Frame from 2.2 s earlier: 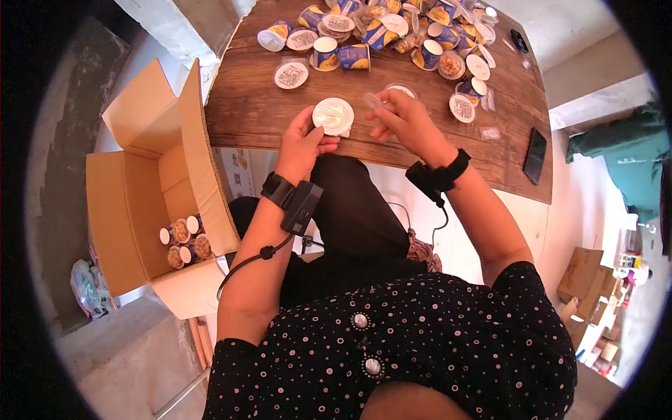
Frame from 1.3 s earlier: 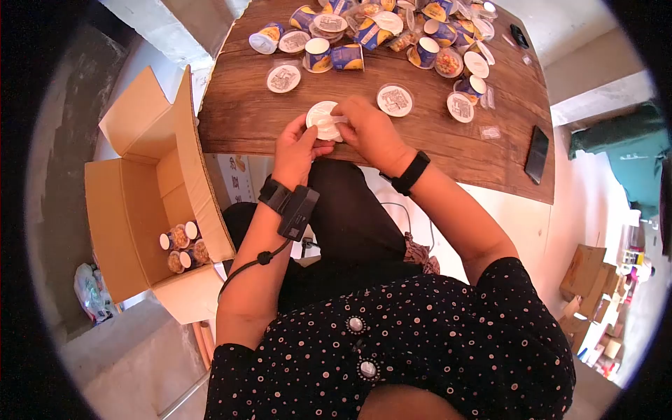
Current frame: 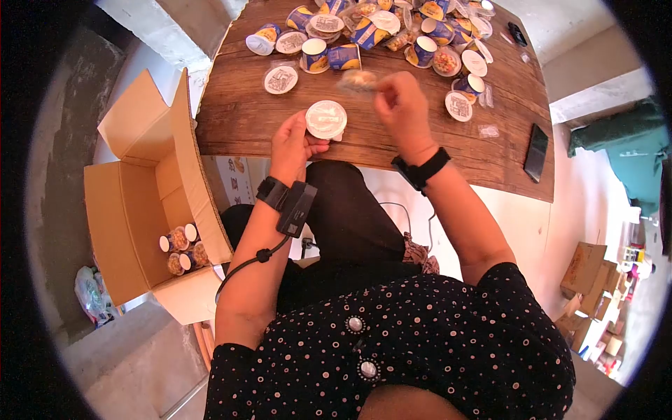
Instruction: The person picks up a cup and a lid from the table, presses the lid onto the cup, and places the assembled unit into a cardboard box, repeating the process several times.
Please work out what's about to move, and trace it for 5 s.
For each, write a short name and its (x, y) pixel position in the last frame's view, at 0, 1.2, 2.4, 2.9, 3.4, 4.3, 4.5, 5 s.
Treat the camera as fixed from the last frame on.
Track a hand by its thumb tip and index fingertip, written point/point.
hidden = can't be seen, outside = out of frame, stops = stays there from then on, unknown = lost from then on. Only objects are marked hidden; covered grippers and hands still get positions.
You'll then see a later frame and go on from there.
blue and yellow sealed cup: (326, 120) (326, 125) (327, 121) (317, 127) (223, 215) (141, 211) (156, 215) (165, 220)
clear dome lid with cereal: (359, 81) (324, 115) (327, 116) (314, 124) (204, 228) (134, 213) (154, 212) (164, 219)
left hand: (303, 113)/(313, 113) (310, 123)/(311, 105) (311, 125)/(309, 105) (299, 131)/(307, 118) (171, 252)/(200, 213) (125, 212)/(133, 203) (148, 210)/(157, 206) (159, 225)/(160, 218)
right hand: (382, 93)/(387, 83) (333, 129)/(331, 98) (338, 130)/(338, 100) (336, 113)/(330, 111) (207, 203)/(204, 196) (209, 192)/(210, 192) (239, 193)/(238, 194) (202, 190)/(204, 190)

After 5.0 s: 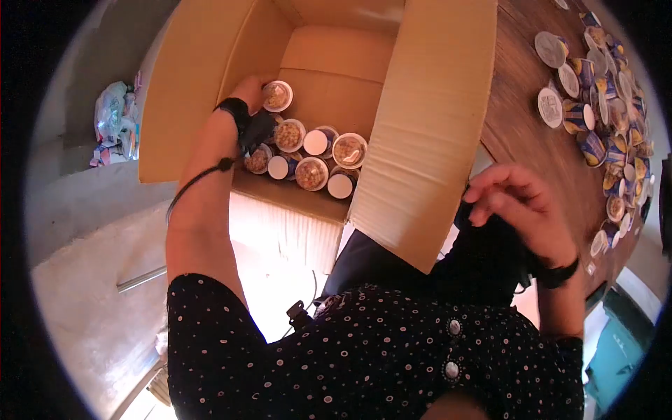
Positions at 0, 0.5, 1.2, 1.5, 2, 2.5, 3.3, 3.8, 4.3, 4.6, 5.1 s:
blue and yellow sealed cup: (276, 98) (261, 104) (270, 102) (270, 101) (277, 103) stops
clear dome lid with cereal: (276, 96) (260, 101) (268, 99) stops
clear dome lid with cereal: (550, 107) (550, 107) (550, 107) (550, 107) (550, 107) (571, 117) (603, 237) (592, 232) (599, 245) (592, 245) (594, 306)
left hand: (265, 99)/(269, 90) (235, 107)/(237, 94) (237, 125)/(243, 119) (237, 128)/(245, 120) (233, 124)/(237, 113) (222, 123)/(227, 109) (523, 298)/(533, 280) (563, 268)/(567, 249) (549, 178)/(538, 149) (546, 180)/(542, 173) (561, 230)/(566, 216)
right hand: (494, 197)/(477, 184) (258, 70)/(258, 68) (277, 94)/(280, 96) (268, 102)/(268, 102) (378, 90)/(359, 86) (555, 133)/(558, 112) (549, 94)/(545, 88) (562, 159)/(558, 158) (567, 184)/(566, 177) (558, 195)/(557, 185) (562, 242)/(564, 229)

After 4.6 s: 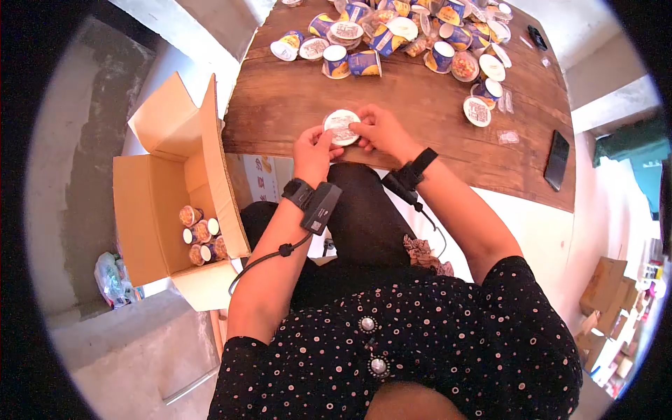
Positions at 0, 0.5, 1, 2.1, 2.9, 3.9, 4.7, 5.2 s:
blue and yellow sealed cup: (487, 91) (487, 91) (492, 92) (356, 132) (363, 123) (365, 134) stops
clear dome lid with cereal: (341, 127) (367, 159) (372, 162) (340, 166) (334, 150) (368, 119) stops
left hand: (328, 129)/(330, 127) (345, 146)/(350, 133) (347, 151)/(350, 136) (320, 147)/(333, 130) (330, 130)/(332, 114) (344, 119)/(343, 125) (347, 126)/(350, 117) (359, 141)/(353, 111)
right hand: (350, 126)/(355, 120) (363, 152)/(366, 141) (498, 96)/(512, 88) (372, 117)/(350, 120) (368, 130)/(370, 122) (391, 132)/(387, 124) (373, 141)/(373, 108) (375, 140)/(374, 112)

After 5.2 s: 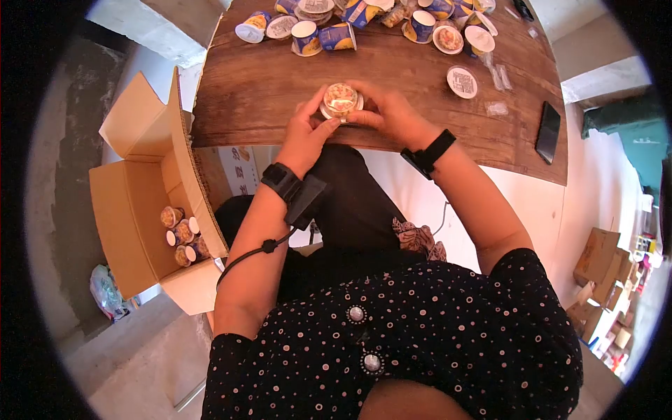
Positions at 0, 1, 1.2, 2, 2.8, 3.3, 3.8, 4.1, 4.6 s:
blue and yellow sealed cup: (341, 108) (252, 181) (184, 239) (120, 266) (171, 203) (184, 210) (178, 213) stops
clear dome lid with cereal: (340, 99) (248, 172) (180, 231) (111, 280) (181, 204) (193, 212) (183, 215) (176, 218) hidden
left hand: (335, 121)/(327, 88) (228, 183)/(239, 160) (170, 246)/(176, 212) (104, 281)/(112, 262) (190, 277)/(182, 271) (190, 275)/(182, 269) (191, 274)/(183, 269) (191, 275)/(184, 270) (185, 276)/(180, 270)
right hand: (352, 118)/(349, 88) (266, 177)/(248, 133) (188, 237)/(173, 207) (131, 266)/(101, 265) (166, 207)/(179, 199) (179, 208)/(186, 204) (173, 212)/(183, 206) (155, 213)/(162, 201) (230, 128)/(231, 121)

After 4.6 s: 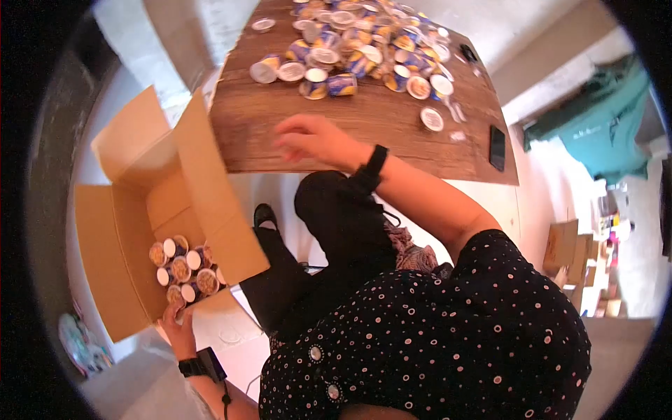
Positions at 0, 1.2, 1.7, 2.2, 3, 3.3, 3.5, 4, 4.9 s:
blue and yellow sealed cup: (360, 65) (360, 65) (360, 65) (360, 65) (360, 65) (356, 67) (371, 71) (385, 119) (386, 122)
clear dome lid with cereal: (432, 119) (432, 119) (425, 121) (416, 116) (403, 124) (402, 123) (399, 122) (383, 120) (391, 117)
small wrapped plastic spoon: (458, 135) (453, 138) (398, 124) hidden hidden (357, 55) (365, 71) (387, 120) (387, 116)
blue and yellow sealed cup: (342, 85) (342, 85) (342, 85) (342, 85) (342, 85) (342, 85) (347, 93) (352, 109) (350, 88)
left hand: (188, 313)/(181, 306) (370, 169)/(369, 163) (374, 143)/(367, 134) (381, 144)/(372, 131) (374, 136)/(370, 130) (373, 136)/(371, 130) (370, 135)/(368, 128) (349, 132)/(347, 123) (356, 130)/(354, 123)
right hand: (283, 140)/(277, 137) (460, 142)/(456, 133) (407, 124)/(405, 124) (398, 124)/(403, 117) (375, 69)/(380, 58) (361, 60)/(362, 63) (384, 68)/(384, 70) (398, 137)/(395, 130) (366, 87)/(364, 91)

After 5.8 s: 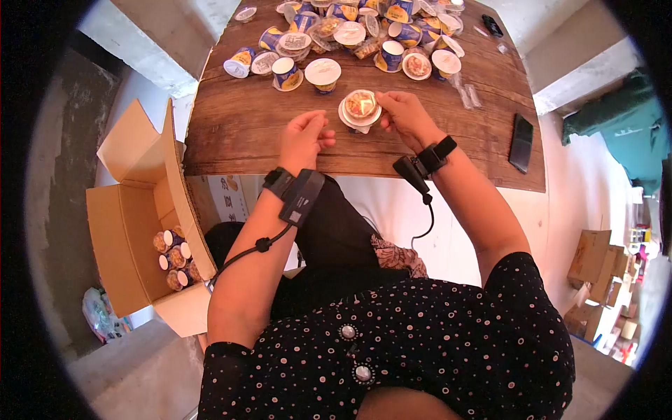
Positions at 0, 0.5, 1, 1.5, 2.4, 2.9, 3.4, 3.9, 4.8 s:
blue and yellow sealed cup: (359, 118) (358, 118) (358, 118) (358, 116) (227, 215) (155, 276) (120, 284) (171, 222) (187, 229)
clear dome lid with cereal: (360, 105) (358, 110) (357, 108) (358, 107) (231, 209) (154, 271) (118, 282) (169, 221) (185, 228)
left hand: (320, 114)/(324, 111) (343, 114)/(343, 104) (341, 113)/(343, 97) (342, 113)/(344, 97) (220, 224)/(221, 185) (150, 284)/(156, 253) (115, 306)/(118, 275) (155, 259)/(159, 252) (168, 250)/(170, 248)
right hand: (376, 94)/(376, 106) (373, 99)/(374, 106) (373, 100)/(364, 97) (372, 100)/(364, 97) (236, 189)/(231, 179) (148, 281)/(151, 257) (112, 286)/(121, 276) (170, 226)/(172, 220) (184, 226)/(185, 222)

